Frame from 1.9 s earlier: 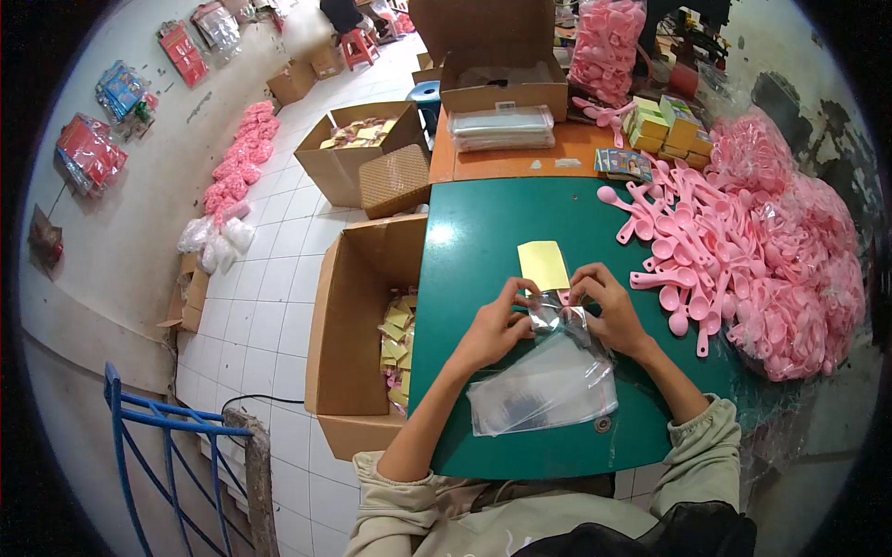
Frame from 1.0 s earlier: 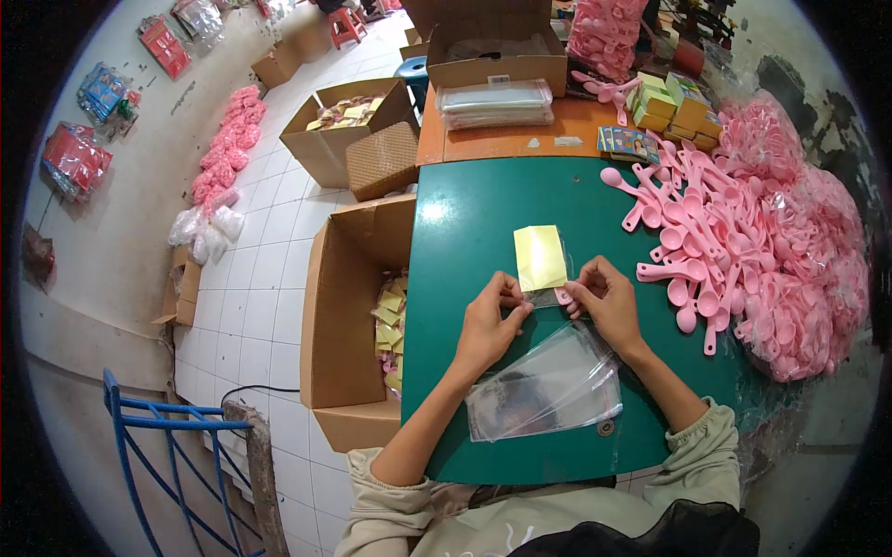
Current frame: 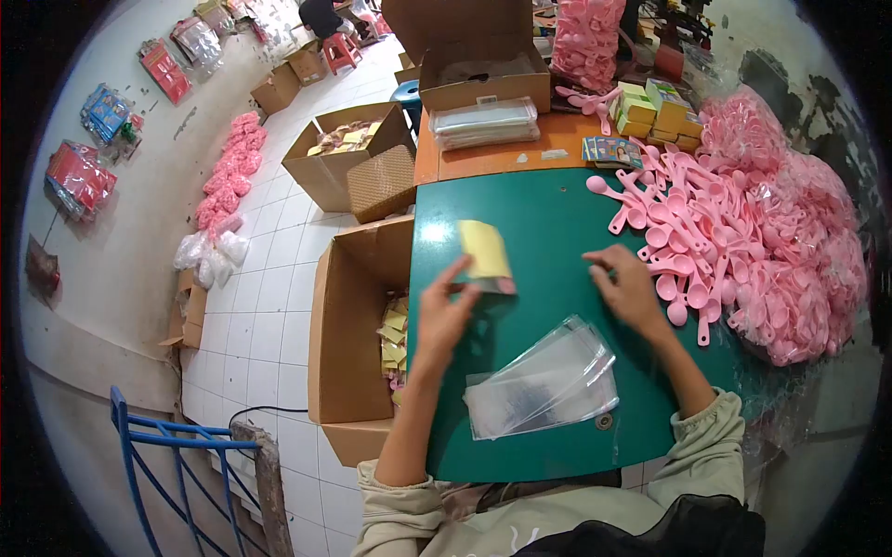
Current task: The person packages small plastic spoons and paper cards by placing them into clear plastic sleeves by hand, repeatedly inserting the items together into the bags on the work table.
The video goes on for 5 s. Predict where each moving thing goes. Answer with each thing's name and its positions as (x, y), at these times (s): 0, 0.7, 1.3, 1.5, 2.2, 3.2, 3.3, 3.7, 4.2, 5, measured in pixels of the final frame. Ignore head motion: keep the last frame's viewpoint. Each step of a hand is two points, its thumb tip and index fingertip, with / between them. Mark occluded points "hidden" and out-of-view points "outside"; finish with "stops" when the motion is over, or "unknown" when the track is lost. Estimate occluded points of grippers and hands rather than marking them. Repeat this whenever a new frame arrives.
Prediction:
pink plastic spoon: (666, 265) (630, 279) (593, 293) (598, 306) (589, 289) (512, 353) (515, 351) (521, 354) (521, 352) (538, 337)
clear plastic sleeve: hidden (543, 359) (539, 366) (535, 359) (530, 352) (519, 335) (523, 325) (534, 329) (531, 332) (542, 341)
picture card with yellow back: hidden hidden hidden hidden hidden hidden hidden (629, 150) (590, 264) (604, 302)
left hand: (477, 291)/(467, 262) (551, 345)/(551, 322) (549, 337)/(549, 314) (541, 322)/(537, 312) (548, 318)/(544, 301) (527, 302)/(546, 318) (517, 294)/(541, 309) (523, 301)/(548, 315) (528, 297)/(549, 308) (553, 300)/(555, 307)
right hand: (594, 274)/(587, 257) (629, 261)/(627, 248) (615, 273)/(611, 251) (612, 279)/(607, 261) (616, 272)/(615, 249) (560, 344)/(548, 315) (572, 269)/(551, 262) (631, 138)/(647, 151) (621, 246)/(621, 232) (630, 293)/(632, 284)

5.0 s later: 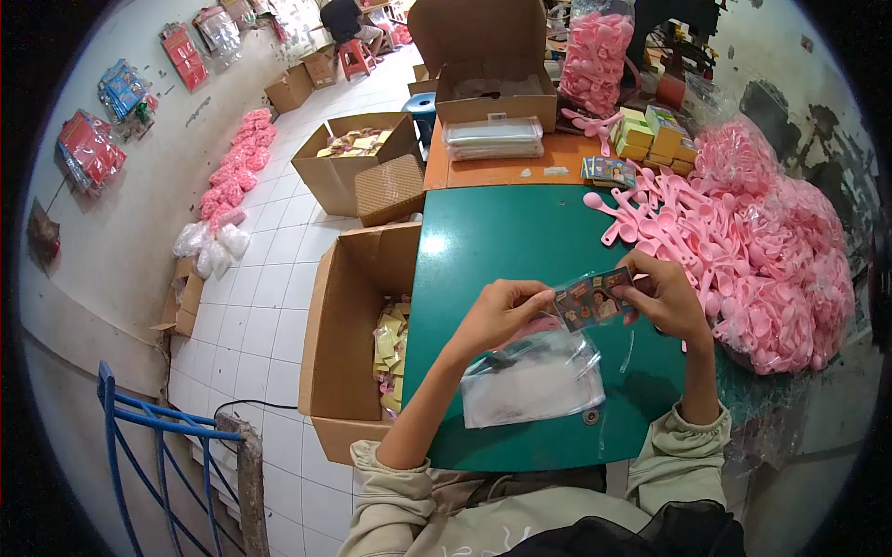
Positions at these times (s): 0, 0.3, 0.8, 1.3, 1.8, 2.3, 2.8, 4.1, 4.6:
pink plastic spoon: (532, 329) (527, 337) (539, 354) (554, 317) (542, 304) hidden hidden hidden (542, 312)
clear plastic sleeve: (537, 331) (531, 335) (546, 342) (560, 310) (531, 288) stops
picture card with yellow back: (594, 298) (587, 307) (562, 328) (560, 302) (529, 273) stops
left hand: (548, 295)/(549, 304) (546, 302)/(548, 308) (559, 316)/(560, 287) (520, 308)/(525, 275) (527, 300)/(507, 277) (521, 310)/(513, 289) (524, 311)/(524, 288) (522, 324)/(520, 284) (515, 314)/(533, 309)
right hand: (618, 290)/(620, 283) (610, 298)/(612, 290) (574, 334)/(588, 323) (589, 304)/(597, 307) (570, 305)/(560, 291) (537, 347)/(539, 333) (537, 355)/(542, 343) (536, 357)/(540, 345) (779, 257)/(781, 255)

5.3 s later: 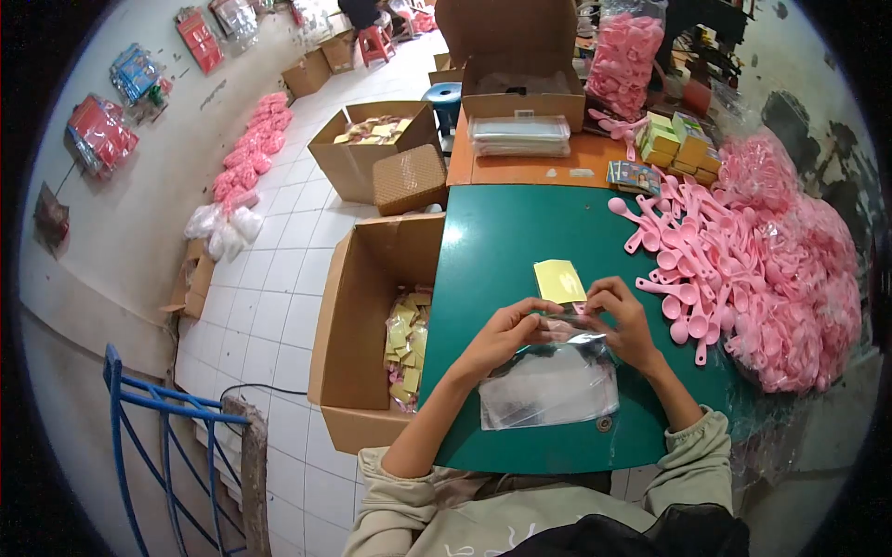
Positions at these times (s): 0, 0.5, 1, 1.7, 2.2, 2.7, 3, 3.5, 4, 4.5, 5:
clear plastic sleeve: (562, 295) (559, 289) (556, 288) (430, 258) hidden hidden hidden hidden hidden hidden hidden
picture card with yellow back: (559, 281) (558, 283) (556, 284) (432, 253) hidden hidden hidden hidden hidden hidden hidden
pink plastic spoon: (666, 288) (666, 288) (666, 288) (666, 288) (648, 284) (627, 303) (621, 307) (611, 307) (606, 311) (607, 277) (540, 251)
clear plastic sleeve: hidden hidden hidden hidden (559, 348) (558, 339) (556, 337) (551, 345) (550, 345) (559, 319) (552, 223)
left hand: (541, 315)/(558, 310) (553, 327)/(547, 323) (548, 322)/(537, 310) (423, 293)/(411, 263) (565, 338)/(569, 308) (567, 324)/(564, 314) (562, 309)/(562, 297) (565, 316)/(563, 302) (566, 313)/(564, 301) (579, 277)/(585, 291) (543, 186)/(563, 194)
right hand: (582, 322)/(589, 308) (586, 318)/(588, 316) (582, 312)/(585, 305) (645, 287)/(641, 267) (654, 286)/(652, 269) (645, 285)/(652, 267) (633, 290)/(645, 271) (639, 294)/(654, 283) (630, 300)/(645, 288) (637, 261)/(646, 249) (625, 163)/(627, 165)

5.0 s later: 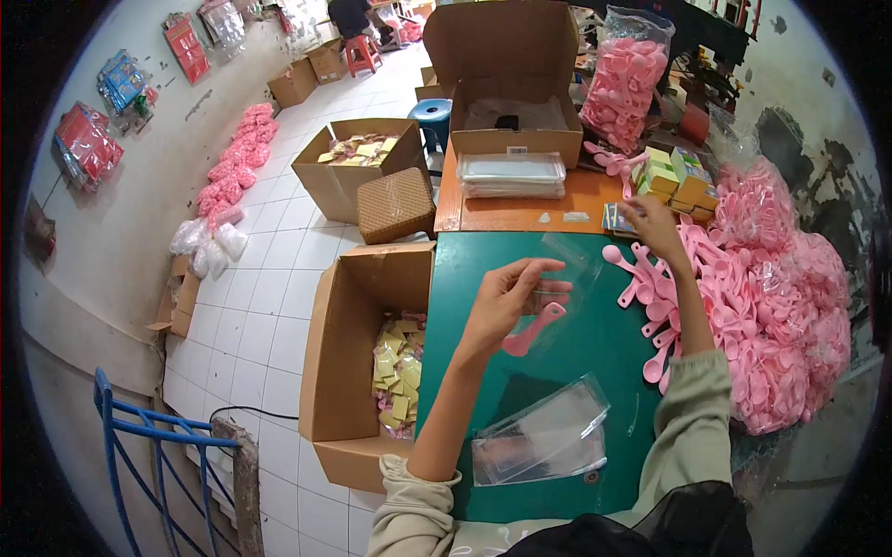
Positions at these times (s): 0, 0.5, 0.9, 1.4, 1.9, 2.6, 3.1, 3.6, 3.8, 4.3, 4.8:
pink plastic spoon: (534, 329) (526, 333) (542, 347) (576, 395) (571, 394) (573, 376) (575, 365) (557, 380) (560, 380) (575, 375) (579, 373)
clear plastic sleeve: (548, 301) (549, 303) (559, 329) (578, 376) (583, 385) (557, 344) (557, 349) (549, 359) (551, 356) stops
picture card with yellow back: hidden (636, 218) (611, 306) (600, 355) (580, 378) (556, 330) (556, 336) (551, 344) stops
left hand: (541, 263)/(560, 268) (545, 270)/(564, 279) (571, 297)/(577, 294) (588, 371)/(580, 304) (548, 393)/(553, 373) (536, 390)/(529, 354) (539, 393)/(536, 357) (533, 383)/(528, 345) (535, 387)/(545, 369) (539, 382)/(556, 380) (538, 397)/(543, 382)
right hand: (625, 217)/(626, 215) (648, 216)/(652, 209) (630, 290)/(637, 278) (614, 364)/(621, 352) (604, 377)/(610, 375) (565, 402)/(563, 387) (558, 415)/(561, 405) (575, 433)/(578, 420) (721, 398)/(726, 389) (724, 375)/(736, 336) (586, 390)/(586, 379)

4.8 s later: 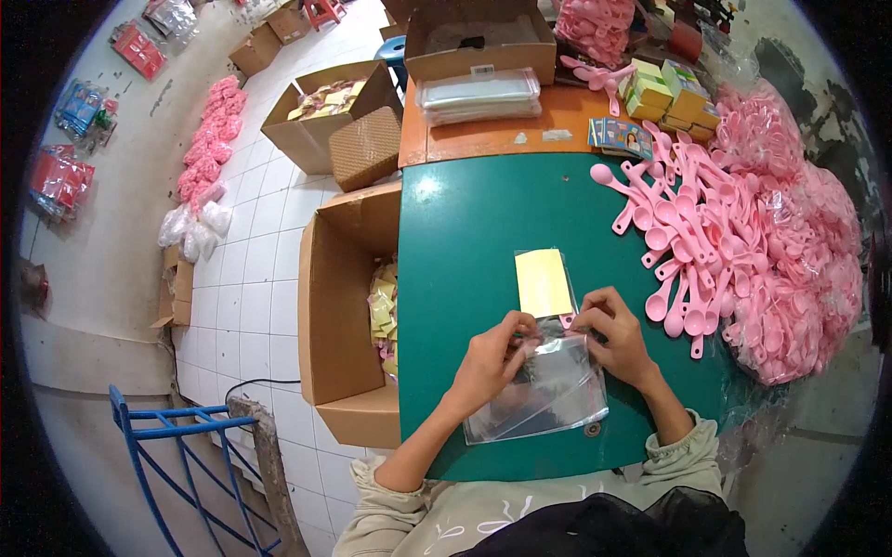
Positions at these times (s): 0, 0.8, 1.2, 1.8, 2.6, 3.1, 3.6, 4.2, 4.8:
pink plastic spoon: (566, 319) (568, 327) (468, 327) hidden hidden hidden hidden hidden hidden
clear plastic sleeve: (545, 295) (544, 294) (459, 291) hidden hidden hidden hidden hidden hidden
picture card with yellow back: (542, 283) (543, 288) (459, 284) hidden hidden hidden hidden hidden hidden
pink plastic spoon: (665, 292) (665, 292) (657, 280) (645, 259) (604, 316) (595, 325) (588, 339) (561, 342) (552, 417)
clear plastic sleeve: hidden hidden hidden (540, 357) (535, 375) (532, 376) (538, 392) (540, 366) (538, 420)
left hand: (525, 343)/(529, 326) (531, 336)/(523, 318) (434, 321)/(425, 279) (556, 335)/(550, 303) (559, 339)/(558, 321) (558, 344)/(560, 321) (565, 352)/(576, 344) (550, 330)/(564, 339) (538, 398)/(550, 405)
right hand: (580, 334)/(579, 321) (575, 318)/(577, 304) (651, 295)/(639, 277) (653, 284)/(650, 265) (629, 304)/(653, 283) (619, 310)/(637, 291) (614, 317)/(630, 300) (628, 336)/(597, 306) (639, 142)/(644, 144)

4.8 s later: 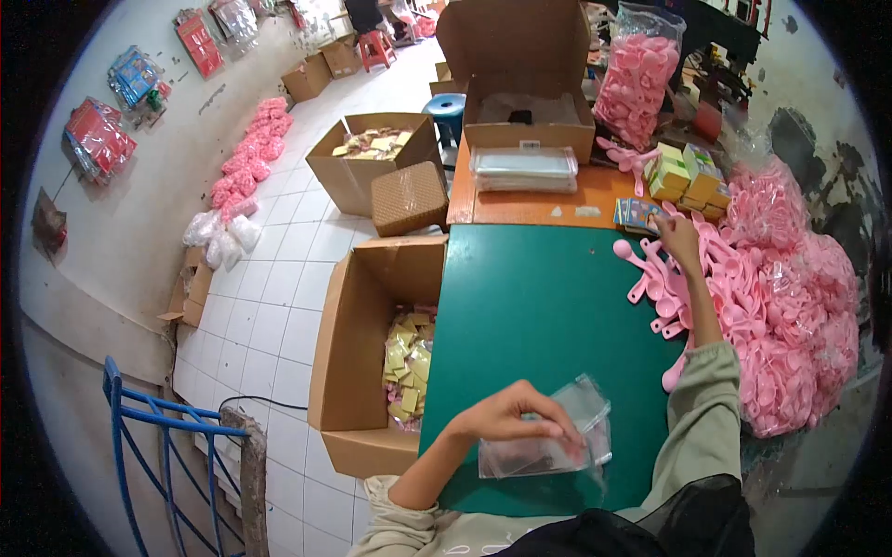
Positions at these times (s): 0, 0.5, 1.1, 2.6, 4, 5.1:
pink plastic spoon: (569, 444) (540, 436) (556, 424) hidden (571, 368) (563, 385)
clear plastic sleeve: (557, 446) (547, 427) (558, 416) (565, 348) (553, 350) (549, 362)
picture card with yellow back: (647, 216) (666, 221) (599, 392) (557, 330) (551, 336) (549, 348)
left hand: (560, 426)/(568, 434) (562, 397)/(576, 410) (573, 385)/(583, 376) (537, 375)/(523, 340) (544, 388)/(535, 354) (537, 397)/(544, 373)
right hand: (658, 222)/(662, 223) (683, 213)/(686, 210) (619, 390)/(620, 376) (587, 386)/(583, 358) (561, 418)/(564, 406) (757, 408)/(765, 392)

